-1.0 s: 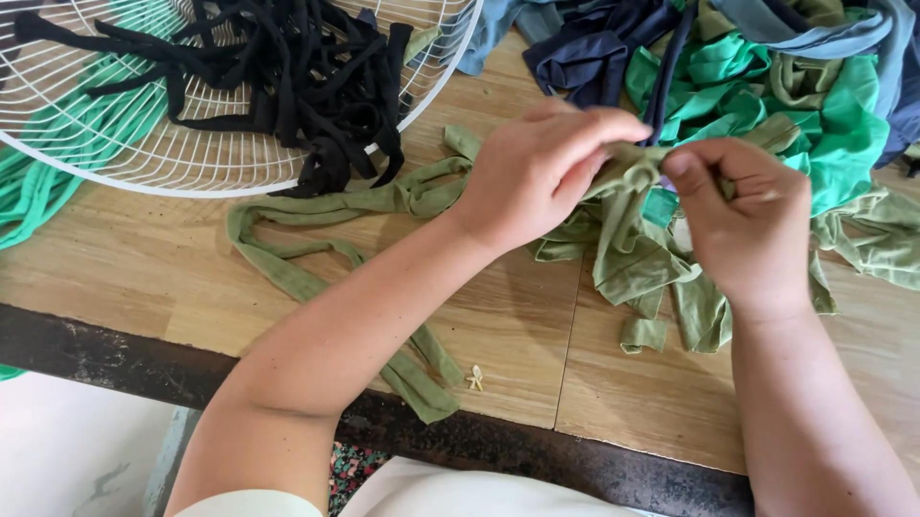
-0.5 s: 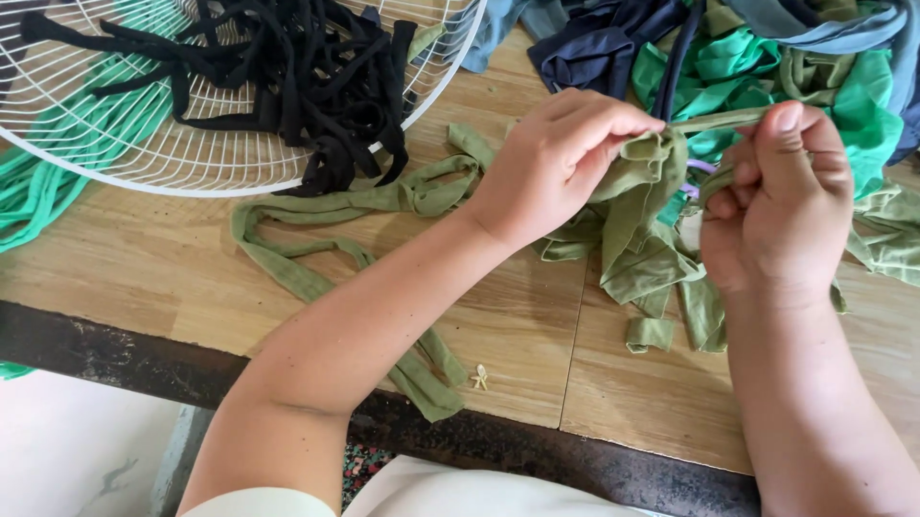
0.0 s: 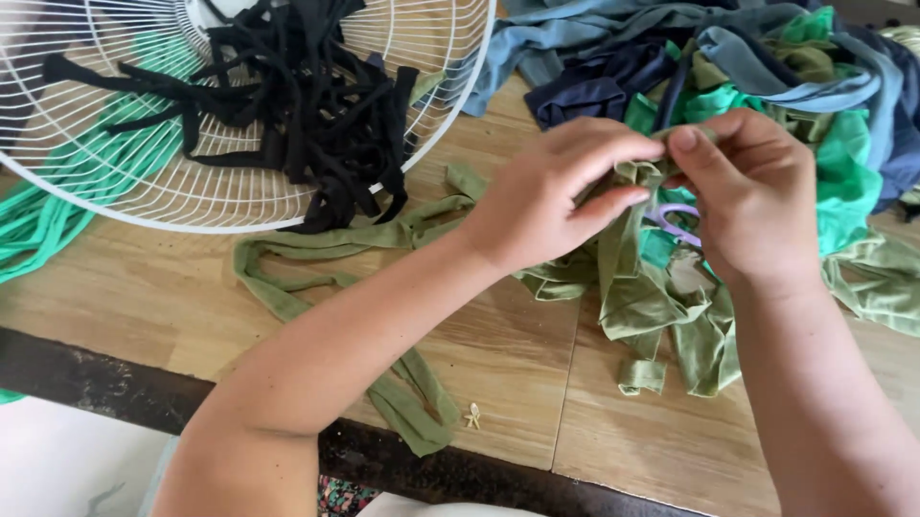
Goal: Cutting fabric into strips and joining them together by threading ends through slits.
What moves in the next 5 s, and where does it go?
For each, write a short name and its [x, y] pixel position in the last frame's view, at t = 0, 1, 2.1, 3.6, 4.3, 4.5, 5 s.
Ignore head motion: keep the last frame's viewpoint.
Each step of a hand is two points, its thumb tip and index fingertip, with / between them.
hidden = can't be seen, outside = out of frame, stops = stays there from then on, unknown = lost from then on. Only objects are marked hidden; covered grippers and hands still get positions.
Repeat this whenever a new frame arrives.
olive green knotted fabric strip: [640, 180] [632, 195] [580, 100] [640, 91] [663, 141] [652, 177] [687, 200]
left hand: [635, 183]/[650, 148] [606, 178]/[620, 168] [541, 81]/[539, 60] [540, 87]/[541, 87] [548, 104]/[543, 99] [614, 171]/[634, 121] [669, 269]/[634, 282]
right hand: [682, 139]/[683, 143] [661, 175]/[659, 166] unknown

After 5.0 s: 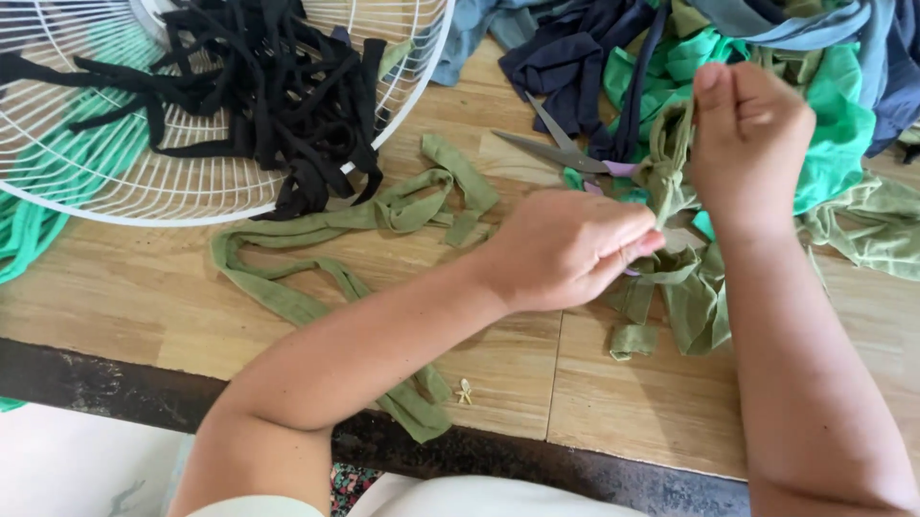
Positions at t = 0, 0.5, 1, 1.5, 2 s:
olive green knotted fabric strip: [667, 165] [622, 159] [601, 173] [624, 140] [609, 148]
left hand: [649, 236]/[615, 252] [617, 179]/[618, 157] [605, 175]/[594, 115] [604, 167]/[604, 153] [602, 166]/[601, 148]
right hand: [708, 59]/[718, 130] [629, 135]/[651, 153] [609, 173]/[608, 150] [662, 134]/[647, 115] [633, 150]/[636, 141]

